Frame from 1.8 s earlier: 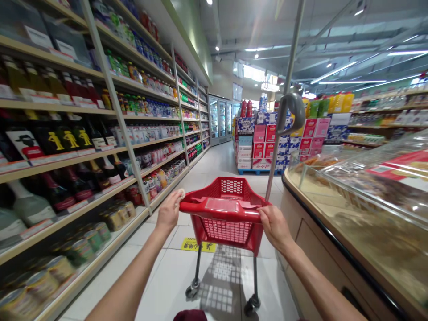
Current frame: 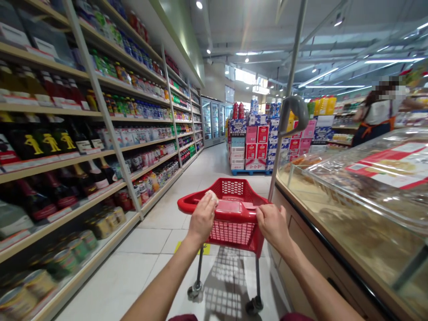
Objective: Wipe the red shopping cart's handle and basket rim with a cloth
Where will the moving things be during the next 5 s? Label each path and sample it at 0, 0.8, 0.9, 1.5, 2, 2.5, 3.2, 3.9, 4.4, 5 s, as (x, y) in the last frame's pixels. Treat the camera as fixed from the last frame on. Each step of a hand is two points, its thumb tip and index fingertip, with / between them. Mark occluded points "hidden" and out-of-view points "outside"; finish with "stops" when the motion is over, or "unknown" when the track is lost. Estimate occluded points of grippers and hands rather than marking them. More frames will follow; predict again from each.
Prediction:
crumpled white cloth: (211, 195) (203, 198) (192, 196) (236, 200) (238, 199) (235, 200) (207, 199) (225, 200) (217, 200) (209, 200)
left hand: (216, 208)/(221, 198) (205, 210)/(210, 200) (196, 207)/(200, 197) (235, 214)/(241, 203) (239, 215)/(245, 205) (234, 214)/(241, 204) (211, 210)/(215, 200) (228, 217)/(235, 208) (221, 214)/(226, 202) (214, 211)/(218, 201)
right hand: (257, 209)/(256, 217) (257, 210)/(253, 213) (257, 209)/(253, 211) (255, 211)/(250, 212) (253, 213)/(248, 211) (254, 214)/(248, 210) (258, 214)/(251, 210) stops

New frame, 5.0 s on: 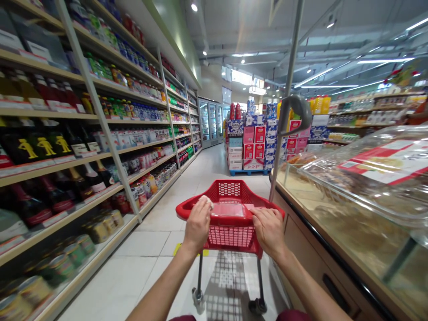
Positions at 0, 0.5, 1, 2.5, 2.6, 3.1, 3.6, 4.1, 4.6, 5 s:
crumpled white cloth: (205, 201) (243, 209) (236, 204) (254, 203) (270, 203) (266, 200) (249, 201) (234, 205) (239, 200) (249, 198)
left hand: (210, 212)/(214, 201) (245, 217)/(240, 195) (224, 232)/(221, 205) (227, 221)/(224, 205) (227, 222)/(224, 205) (229, 222)/(225, 206) (231, 222)/(227, 205) (230, 221)/(228, 205) (229, 223)/(228, 207) (223, 222)/(220, 207)
right hand: (256, 215)/(249, 211) (257, 214)/(250, 207) (241, 218)/(232, 208) (259, 215)/(251, 205) (267, 211)/(261, 200) (266, 213)/(259, 201) (254, 214)/(247, 202) (243, 219)/(235, 208) (246, 215)/(239, 204) (252, 211)/(245, 201)

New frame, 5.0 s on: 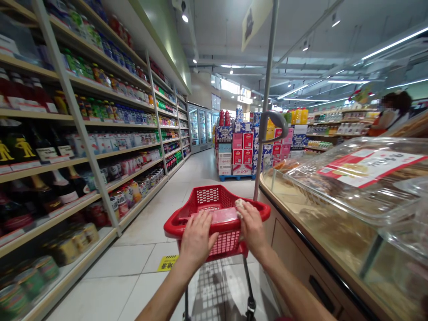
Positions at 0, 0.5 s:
red shopping cart: (214, 225) (223, 224)

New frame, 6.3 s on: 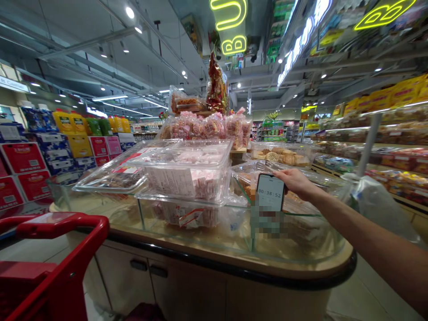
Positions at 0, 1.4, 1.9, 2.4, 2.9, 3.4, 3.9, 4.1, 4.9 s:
red shopping cart: (40, 276) (40, 276) (40, 276) outside outside outside outside outside outside
crumpled white cloth: hidden hidden outside outside (18, 294) outside (40, 278) (46, 276) (39, 282)
black smartphone: (269, 204) (261, 227) hidden hidden hidden hidden hidden hidden hidden
right hand: (270, 172)/(272, 184) (206, 245)/(192, 244) outside outside (45, 279)/(15, 287) outside (64, 274)/(34, 285) (67, 267)/(45, 275) (60, 275)/(41, 280)

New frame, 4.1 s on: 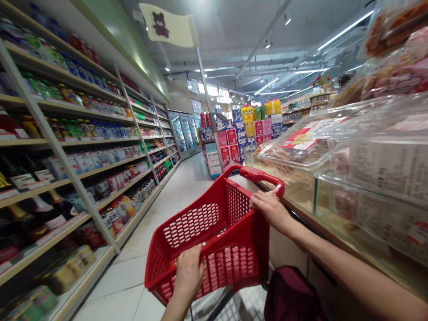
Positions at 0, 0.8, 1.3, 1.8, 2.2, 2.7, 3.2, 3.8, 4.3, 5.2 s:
red shopping cart: (213, 239) (215, 237) (214, 234) (214, 236) (214, 236) (213, 237) (213, 237) (212, 239) (210, 234) (219, 228)
crumpled white cloth: (253, 201) (251, 202) (256, 196) (261, 191) (256, 193) (247, 204) (236, 214) (244, 205) (230, 217) (203, 240)
left hand: (197, 260)/(201, 245) (199, 259)/(204, 245) (199, 258)/(204, 245) (198, 257)/(204, 246) (198, 256)/(204, 247) (197, 258)/(204, 246) (196, 259)/(204, 247) (192, 261)/(202, 248) (245, 215)/(248, 208) (205, 242)/(209, 231)
right hand: (261, 202)/(252, 200) (259, 205)/(251, 202) (266, 198)/(259, 191) (263, 199)/(256, 193) (258, 201)/(252, 194) (254, 207)/(247, 201) (249, 214)/(239, 209) (250, 209)/(242, 204) (241, 206)/(239, 191) (246, 208)/(244, 197)

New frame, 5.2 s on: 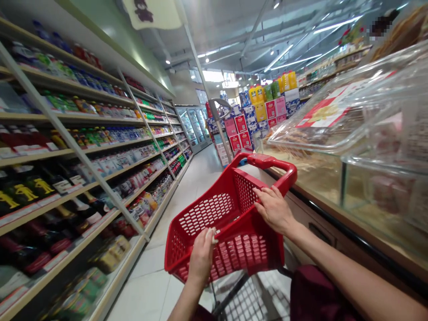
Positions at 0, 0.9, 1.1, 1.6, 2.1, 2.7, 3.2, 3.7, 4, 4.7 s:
crumpled white cloth: (213, 235) (218, 241) (167, 261) (182, 252) (191, 248) (213, 239) (215, 238) (210, 242) (192, 248) (203, 244)
left hand: (215, 237)/(219, 226) (209, 249)/(214, 233) (171, 272)/(177, 254) (181, 264)/(186, 247) (188, 258)/(192, 242) (202, 254)/(210, 240) (204, 253)/(211, 237) (197, 259)/(205, 240) (187, 262)/(193, 244) (195, 258)/(202, 241)
right hand: (256, 202)/(253, 190) (250, 221)/(245, 213) (251, 220)/(246, 212) (250, 222)/(244, 213) (249, 224)/(242, 215) (252, 224)/(245, 216) stops

